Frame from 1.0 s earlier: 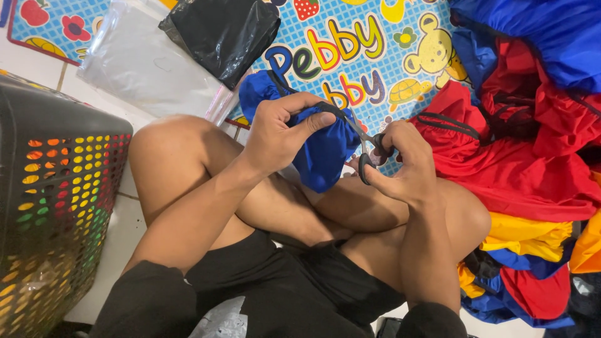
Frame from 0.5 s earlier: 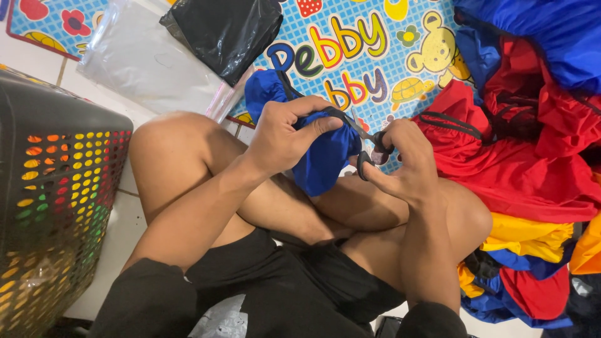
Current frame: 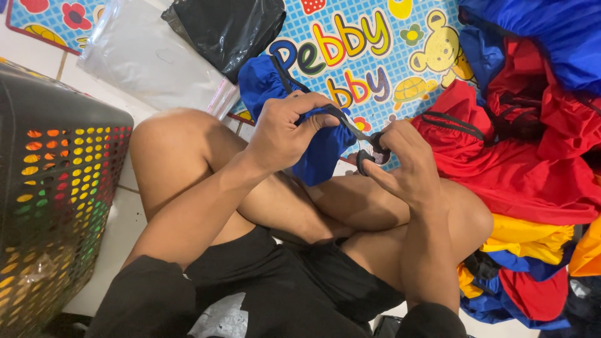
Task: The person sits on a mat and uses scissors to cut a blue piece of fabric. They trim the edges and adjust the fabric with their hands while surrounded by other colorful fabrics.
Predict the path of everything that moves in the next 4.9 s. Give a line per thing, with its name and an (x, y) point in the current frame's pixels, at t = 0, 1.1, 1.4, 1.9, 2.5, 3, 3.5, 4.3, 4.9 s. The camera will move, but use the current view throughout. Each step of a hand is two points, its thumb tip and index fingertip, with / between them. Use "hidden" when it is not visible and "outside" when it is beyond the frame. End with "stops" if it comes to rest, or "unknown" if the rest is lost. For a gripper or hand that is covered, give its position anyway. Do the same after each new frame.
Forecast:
blue fabric piece with black trim: (310, 131) (328, 145) (321, 129) (328, 136) (313, 122) (331, 155) (305, 135) (301, 137) (297, 137)
black-handled scissors: (366, 144) (375, 139) (388, 141) (374, 144) (387, 156) (385, 162) (374, 161) (366, 168) (368, 172)
left hand: (337, 111)/(340, 116) (347, 121)/(347, 99) (338, 111)/(347, 106) (348, 140)/(349, 113) (344, 124)/(353, 121) (344, 135)/(351, 126) (346, 136)/(352, 126) (339, 153)/(344, 143) (335, 158)/(342, 149)
right hand: (360, 158)/(382, 153) (366, 150)/(391, 150) (378, 151)/(403, 151) (367, 162)/(394, 156) (379, 165)/(406, 162) (373, 173)/(401, 172) (367, 172)/(392, 170) (368, 185)/(385, 179) (374, 183)/(388, 180)

